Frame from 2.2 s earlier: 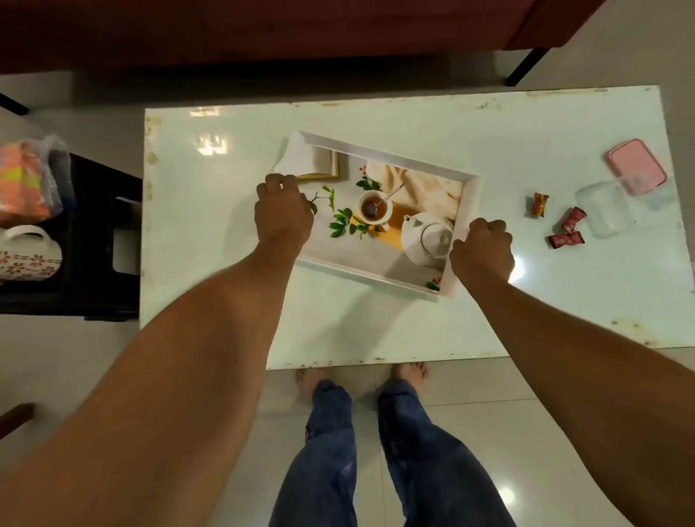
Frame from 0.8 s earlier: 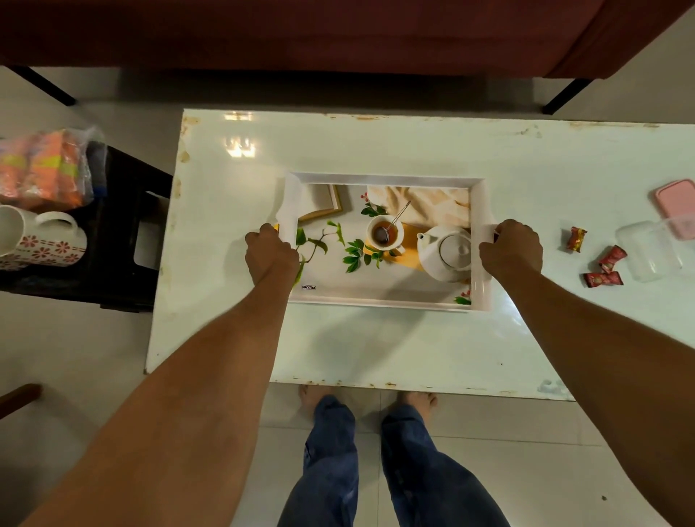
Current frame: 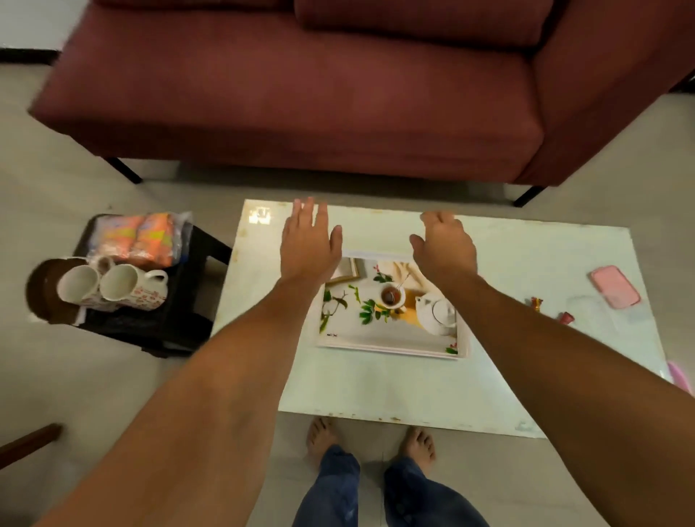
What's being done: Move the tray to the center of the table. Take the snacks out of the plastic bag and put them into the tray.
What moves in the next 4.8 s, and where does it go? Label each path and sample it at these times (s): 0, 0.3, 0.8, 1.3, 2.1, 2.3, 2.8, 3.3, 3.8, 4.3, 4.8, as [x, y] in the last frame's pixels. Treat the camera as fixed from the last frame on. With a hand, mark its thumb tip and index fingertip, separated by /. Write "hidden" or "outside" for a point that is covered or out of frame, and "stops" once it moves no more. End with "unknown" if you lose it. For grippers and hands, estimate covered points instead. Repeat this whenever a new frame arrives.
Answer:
clear zip bag with blue seal: [139, 239] [139, 239] [139, 239] [139, 239] [139, 239] [139, 239] [140, 238] [139, 234] [128, 133] outside hidden
left hand: [336, 225]/[319, 201] [275, 140]/[260, 107] [30, 8]/outside outside [39, 212]/[37, 209] [72, 229]/[68, 229] [112, 234]/[100, 236] [110, 230]/[104, 225] [47, 65]/[96, 117] outside unknown
right hand: [415, 236]/[426, 219] [362, 124]/[379, 108] outside outside [94, 210]/[118, 201] [127, 230]/[152, 217] [140, 235]/[184, 221] [141, 236]/[154, 230] [144, 148]/[166, 145] outside unknown

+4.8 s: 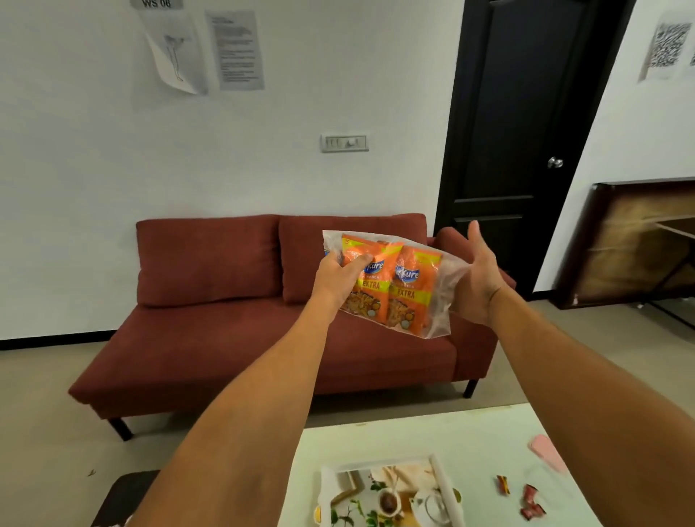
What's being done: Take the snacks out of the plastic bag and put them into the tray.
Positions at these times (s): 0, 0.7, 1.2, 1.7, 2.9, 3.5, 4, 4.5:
clear zip bag with blue seal: [393, 283] [390, 278] [389, 270] [410, 260] [403, 266] [409, 267] [393, 280] [406, 271]
left hand: [371, 256]/[366, 259] [365, 261]/[364, 261] [352, 250]/[315, 237] [390, 198]/[386, 202] [412, 194]/[399, 202] [359, 237]/[356, 239] [327, 233]/[327, 230] [377, 239]/[374, 226]
right hand: [468, 224]/[418, 260] [399, 221]/[410, 232] [388, 203]/[391, 205] [396, 202]/[401, 202] [416, 195]/[412, 196] [431, 211]/[428, 212] [426, 228]/[420, 232] [409, 232]/[421, 228]

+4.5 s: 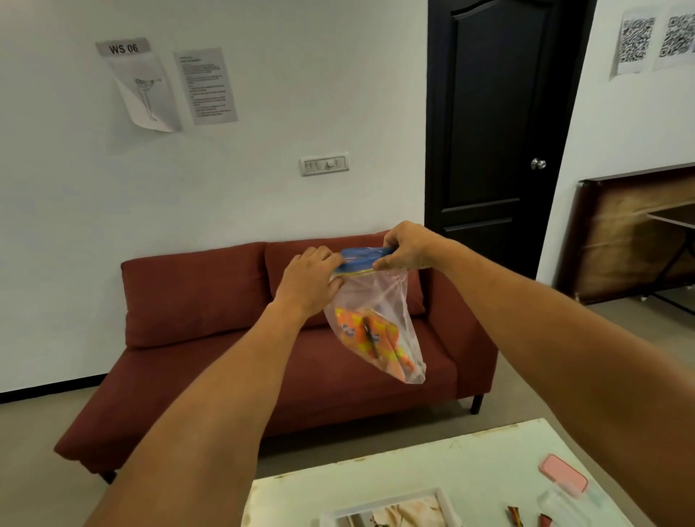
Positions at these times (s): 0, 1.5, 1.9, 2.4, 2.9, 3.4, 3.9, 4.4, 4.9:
clear zip bag with blue seal: [375, 310] [370, 385] [341, 417] [339, 463] [363, 490] [389, 493] [398, 492] [378, 493] [386, 503]
orange Kurkure snack packet: hidden hidden hidden [363, 401] [440, 478] [442, 505] [439, 500] stops
left hand: [343, 277]/[339, 262] [350, 332]/[350, 335] [307, 385]/[314, 381] [303, 451]/[307, 437] [321, 504]/[328, 485] [367, 502]/[369, 489] [383, 496]/[381, 487] [359, 507]/[360, 492] [356, 509]/[355, 502]
right hand: [375, 267]/[387, 262] [329, 322]/[316, 316] [325, 387]/[331, 395] [381, 377]/[385, 384] [454, 460]/[456, 471] [457, 492]/[458, 490] [454, 460]/[459, 454] [394, 444]/[393, 442] [370, 519]/[389, 495]

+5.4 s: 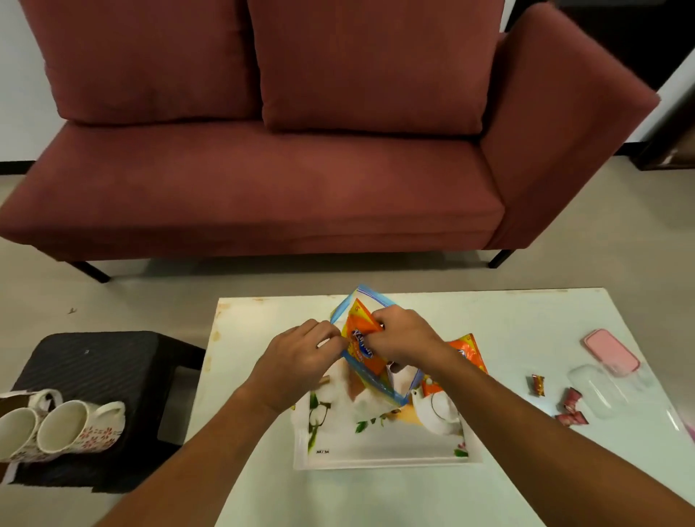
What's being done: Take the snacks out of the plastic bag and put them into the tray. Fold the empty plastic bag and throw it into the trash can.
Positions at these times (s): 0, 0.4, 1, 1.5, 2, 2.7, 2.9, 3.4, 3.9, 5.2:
clear zip bag with blue seal: [371, 353] [380, 349] [376, 341] [358, 318] [357, 332] [362, 352] [358, 354] [353, 334] [343, 294] outside
orange Kurkure snack packet: [366, 339] [363, 344] [501, 256] [417, 374] [384, 408] [384, 408] [384, 408] [384, 408] [384, 408] hidden
orange Kurkure snack packet: hidden hidden [371, 374] [361, 352] [346, 358] [336, 369] [346, 360] [356, 289] [474, 343] [606, 478]
left hand: [342, 364]/[339, 345] [345, 370]/[346, 349] [330, 354]/[334, 336] [302, 323]/[304, 316] [307, 340]/[310, 329] [324, 361]/[327, 342] [323, 369]/[324, 348] [309, 346]/[315, 324] [301, 305]/[303, 297] unknown
right hand: [365, 337]/[363, 331] [362, 348]/[366, 348] [514, 249]/[510, 244] [426, 368]/[427, 365] [440, 342]/[444, 342] [366, 366]/[368, 369] [356, 369]/[353, 365] [376, 274]/[379, 278] [474, 318]/[490, 321] outside

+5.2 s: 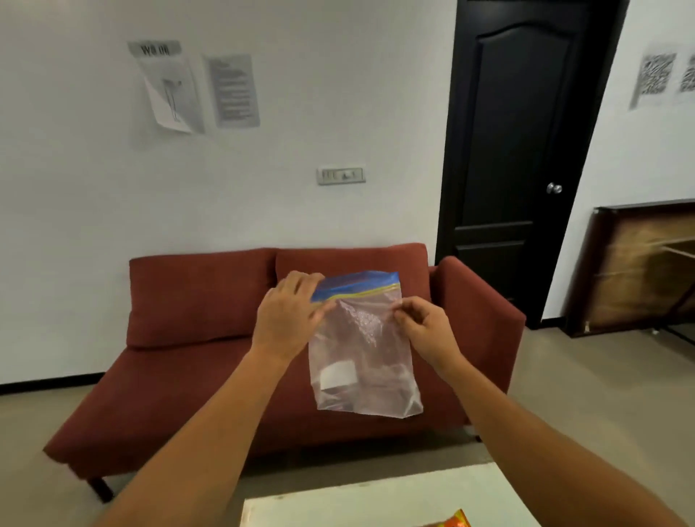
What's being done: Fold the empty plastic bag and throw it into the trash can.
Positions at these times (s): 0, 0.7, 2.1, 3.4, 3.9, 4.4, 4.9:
clear zip bag with blue seal: [361, 346] [378, 286] [354, 238] [385, 260] [396, 281] [394, 277] [361, 273]
left hand: [332, 303]/[316, 279] [294, 220]/[302, 239] [267, 162]/[278, 178] [321, 254]/[332, 246] [303, 262]/[333, 263] [348, 262]/[327, 206] [366, 259]/[364, 255]
right hand: [399, 317]/[391, 313] [437, 226]/[430, 221] [427, 294]/[414, 291] [442, 253]/[429, 244] [461, 250]/[441, 250] [443, 245]/[437, 216] [397, 211]/[450, 159]

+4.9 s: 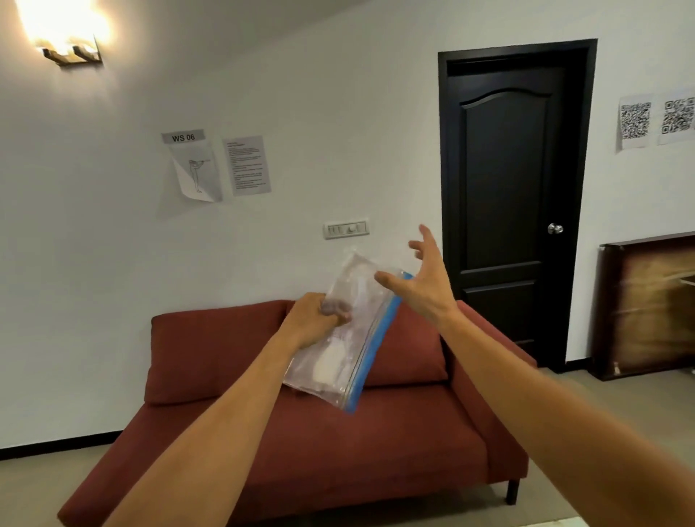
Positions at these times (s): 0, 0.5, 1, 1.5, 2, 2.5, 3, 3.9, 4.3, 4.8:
clear zip bag with blue seal: [347, 331] [352, 310] [370, 327] [372, 334] [379, 345] [425, 308] [431, 341] [651, 386] outside outside
left hand: [351, 318]/[350, 315] [344, 307]/[343, 299] [343, 327]/[349, 318] [345, 307]/[346, 304] [357, 346]/[365, 323] [428, 299]/[422, 308] [410, 321]/[430, 320] [636, 374]/[645, 387] outside outside
right hand: [373, 277]/[418, 229] [370, 321]/[367, 313] [387, 319]/[377, 312] [398, 324]/[392, 315] [415, 306]/[410, 287] [430, 315]/[434, 307] [436, 338]/[435, 307] [664, 393]/[643, 375] outside outside

